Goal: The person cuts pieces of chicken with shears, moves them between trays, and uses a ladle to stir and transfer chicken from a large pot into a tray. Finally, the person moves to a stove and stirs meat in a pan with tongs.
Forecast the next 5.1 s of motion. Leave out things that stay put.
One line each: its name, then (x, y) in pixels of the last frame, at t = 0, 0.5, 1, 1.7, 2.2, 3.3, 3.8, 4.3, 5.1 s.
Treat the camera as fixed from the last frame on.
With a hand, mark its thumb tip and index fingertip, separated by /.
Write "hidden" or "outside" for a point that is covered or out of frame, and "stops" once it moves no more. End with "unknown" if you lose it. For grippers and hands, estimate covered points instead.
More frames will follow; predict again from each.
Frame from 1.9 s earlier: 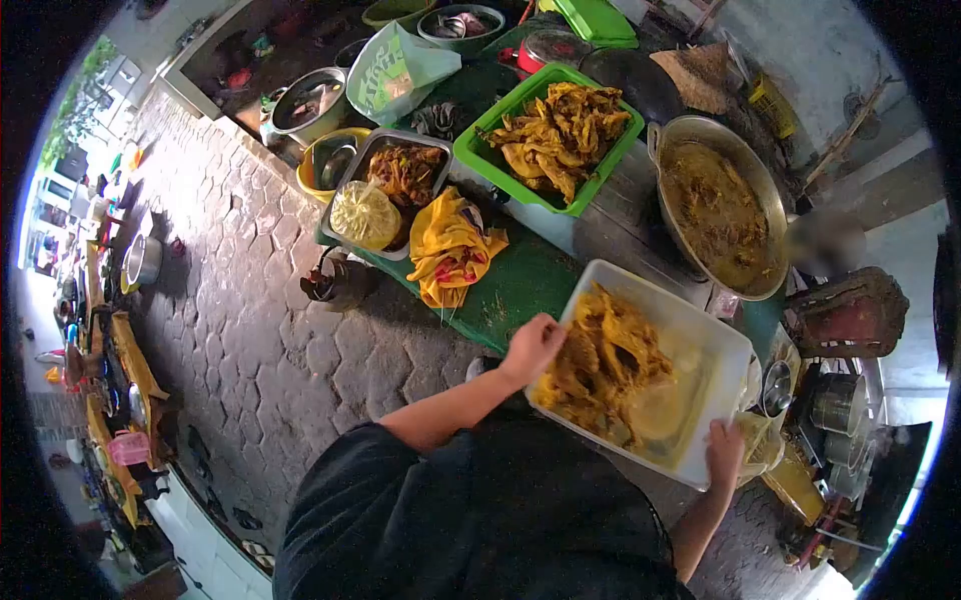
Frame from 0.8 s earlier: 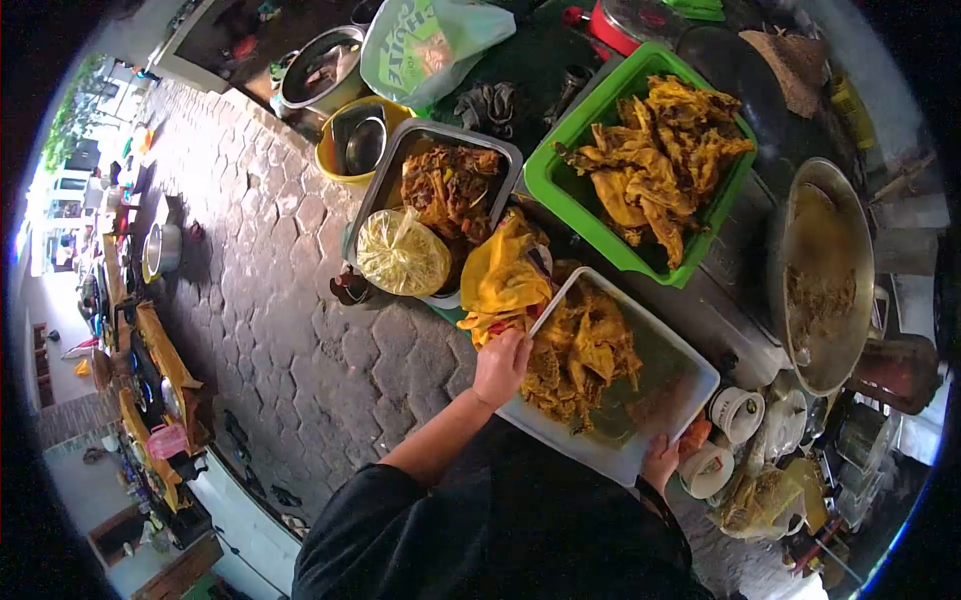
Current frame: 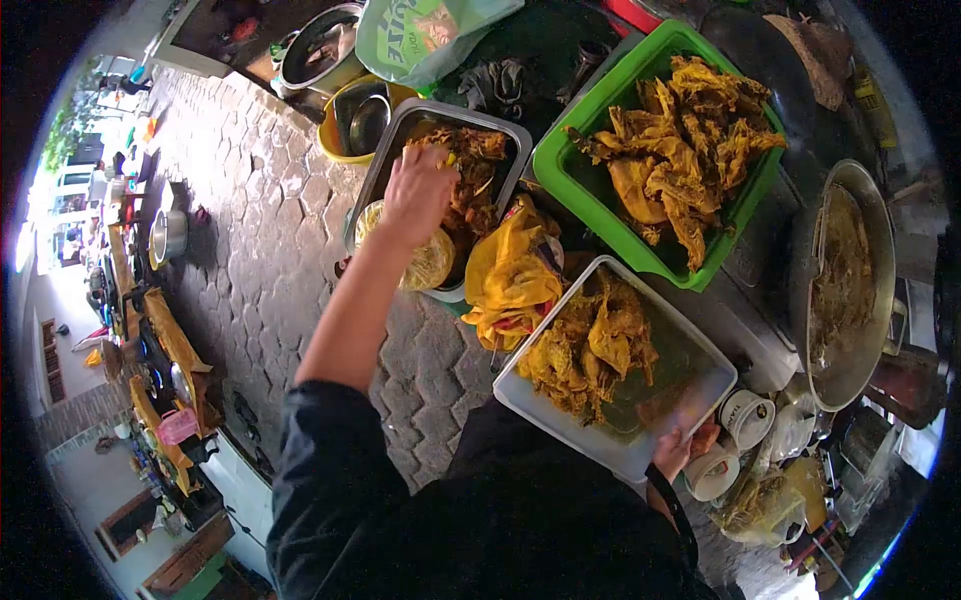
yellow cloth: (512, 274) (512, 274) (512, 274) (512, 274) (526, 274) (509, 266) (478, 282) stops
left hand: (449, 185)/(455, 181) (456, 176)/(462, 176) (455, 182)/(464, 167) (463, 172)/(460, 170) (504, 302)/(513, 287) (497, 325)/(494, 314) (393, 306)/(398, 288) (374, 292)/(381, 275) (381, 289)/(388, 272)
right hand: (673, 433)/(679, 427) (681, 432)/(680, 426) (677, 430)/(684, 426) (678, 431)/(680, 427) (673, 428)/(679, 421) (534, 309)/(537, 291) (463, 182)/(467, 180) (459, 180)/(466, 180) (480, 182)/(489, 179)

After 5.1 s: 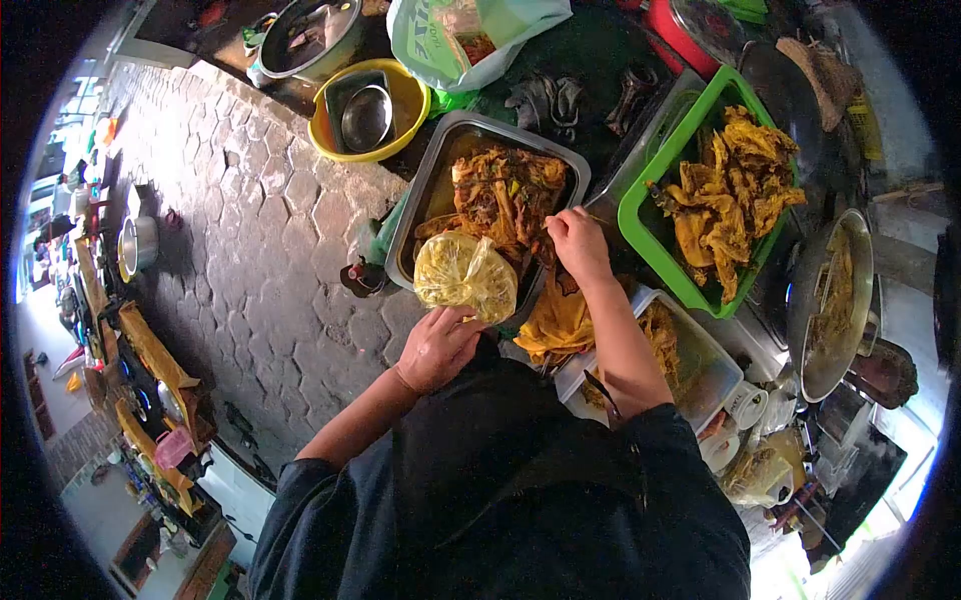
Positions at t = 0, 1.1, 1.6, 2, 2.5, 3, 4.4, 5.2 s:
yellow cloth: (556, 321) (556, 321) (556, 321) (556, 321) (556, 321) (593, 313) (601, 315) (582, 292)
left hand: (473, 339)/(483, 324) (467, 338)/(473, 327) (466, 334)/(473, 322) (463, 335)/(469, 322) (474, 336)/(482, 322) (532, 336)/(537, 317) (572, 364)/(563, 361) (553, 350)/(557, 321)
right hand: (553, 221)/(560, 216) (535, 217)/(534, 217) (533, 217)/(532, 214) (564, 250)/(569, 248) (564, 260)/(564, 257) (610, 342)/(616, 335) (756, 438)/(759, 433) (741, 436)/(750, 431)

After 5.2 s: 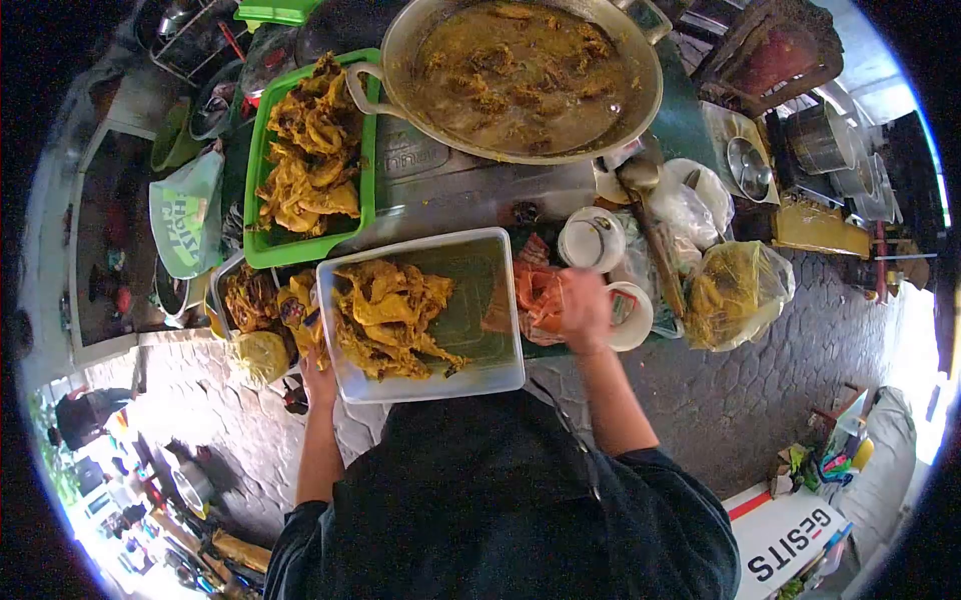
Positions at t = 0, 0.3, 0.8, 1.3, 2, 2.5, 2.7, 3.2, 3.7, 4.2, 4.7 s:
yellow cloth: (303, 312) (304, 311) (301, 315) (300, 319) (304, 326) (243, 338) stops
red-handled shears: hidden hidden hidden hidden (539, 307) (250, 312) (253, 325) (268, 322) (265, 337) (255, 351) (256, 351)
left hand: (330, 362)/(310, 342) (332, 350)/(318, 341) (330, 351)/(320, 345) (329, 345)/(323, 338) (324, 344)/(322, 338) (235, 333)/(237, 321) (229, 324)/(233, 306) (231, 318)/(233, 306) (237, 333)/(242, 333) (233, 336)/(239, 339) (239, 335)/(245, 343)
right hand: (566, 286)/(570, 269) (524, 296)/(524, 292) (549, 275)/(552, 264) (529, 275)/(555, 262) (541, 281)/(560, 270) (258, 325)/(251, 306) (254, 332)/(253, 310) (264, 320)/(266, 301) (258, 340)/(266, 322) (252, 364)/(256, 333) (255, 363)/(255, 337)

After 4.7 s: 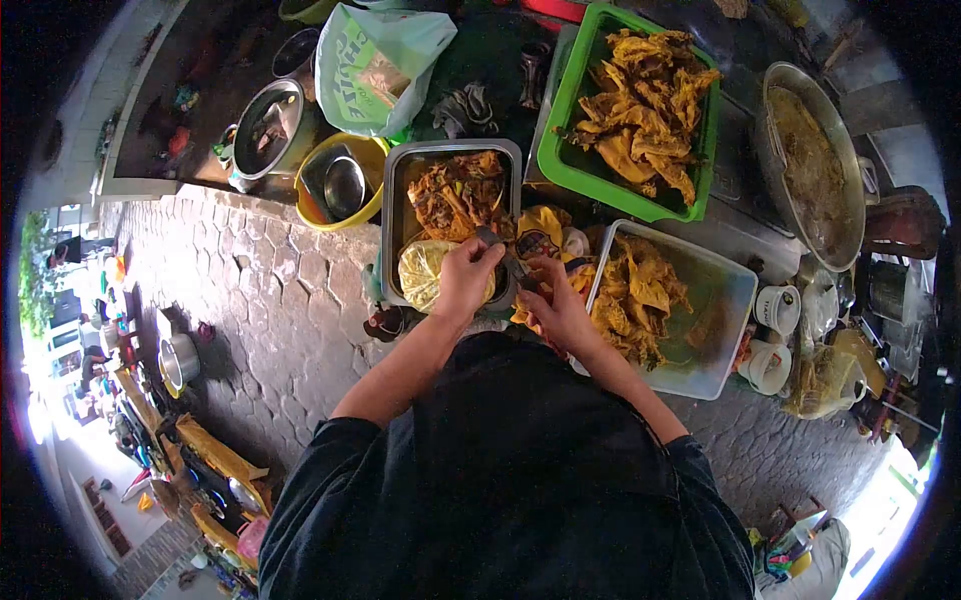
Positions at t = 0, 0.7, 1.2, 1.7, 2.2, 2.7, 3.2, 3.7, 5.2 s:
red-handled shears: (526, 280) (534, 273) (541, 276) (553, 274) (525, 238) (514, 225) (517, 233) (521, 235) (523, 253)
left hand: (501, 248)/(497, 261) (522, 272)/(527, 273) (525, 278)/(531, 277) (513, 272)/(516, 268) (455, 216)/(466, 204) (454, 222)/(469, 205) (454, 221)/(468, 205) (451, 224)/(467, 205) (458, 202)/(474, 186)
right hand: (525, 296)/(534, 263) (533, 292)/(550, 269) (540, 287)/(553, 264) (548, 279)/(561, 262) (527, 250)/(527, 222) (528, 232)/(518, 209) (517, 230)/(509, 216) stops

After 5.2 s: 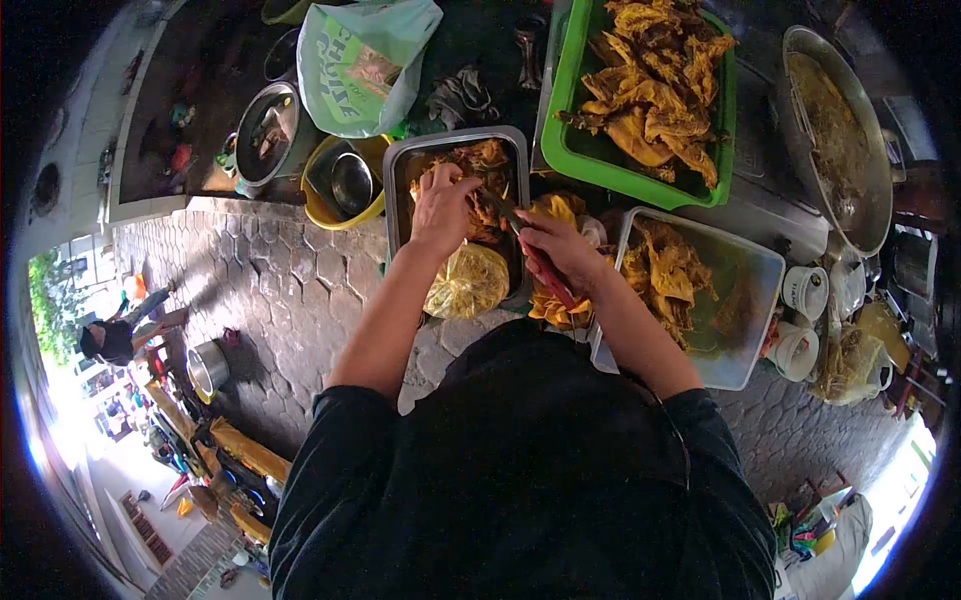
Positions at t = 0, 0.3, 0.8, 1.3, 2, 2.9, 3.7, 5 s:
red-handled shears: (533, 252) (534, 253) (526, 242) (522, 248) (520, 250) (603, 272) (529, 233) (513, 225)
tied clear bag of yellow sauce: (468, 280) (468, 280) (468, 280) (468, 280) (468, 280) (468, 280) (468, 280) (448, 283)
left hand: (460, 202)/(476, 183) (460, 206)/(475, 190) (461, 214)/(472, 195) (462, 216)/(474, 199) (461, 215)/(476, 196) (543, 280)/(549, 262) (527, 303)/(520, 297) (433, 311)/(431, 307)
right hand: (526, 233)/(516, 218) (523, 242)/(518, 220) (516, 238)/(517, 216) (508, 239)/(506, 224) (512, 229)/(504, 220) (608, 286)/(607, 258) (535, 246)/(521, 216) (530, 238)/(514, 212)

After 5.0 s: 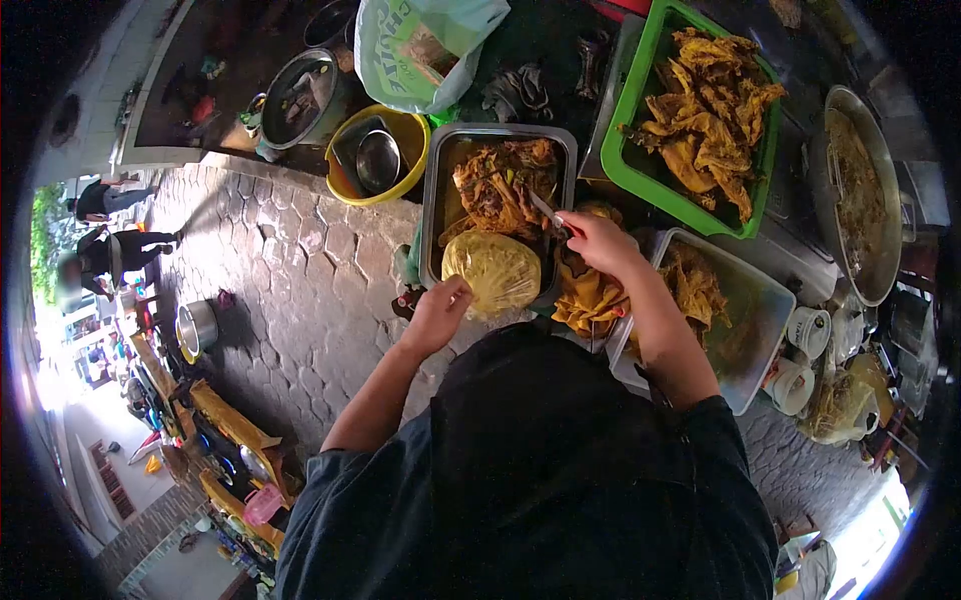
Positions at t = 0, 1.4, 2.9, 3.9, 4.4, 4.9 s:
red-handled shears: (559, 225) (611, 273) (581, 252) (622, 280) (597, 269) (603, 275)
tied clear bag of yellow sauce: (491, 271) (463, 266) (468, 274) stops
metal spoon: hidden hidden hidden (820, 348) (824, 337) (857, 357)
left hand: (468, 298)/(465, 294) (448, 272)/(445, 275) (563, 282)/(565, 265) (620, 331)/(609, 325) (596, 315)/(588, 315) (610, 315)/(602, 315)
right hand: (574, 241)/(561, 212) (618, 280)/(623, 244) (816, 423)/(822, 418) (813, 365)/(808, 369) (815, 365)/(820, 362) (854, 382)/(855, 381)

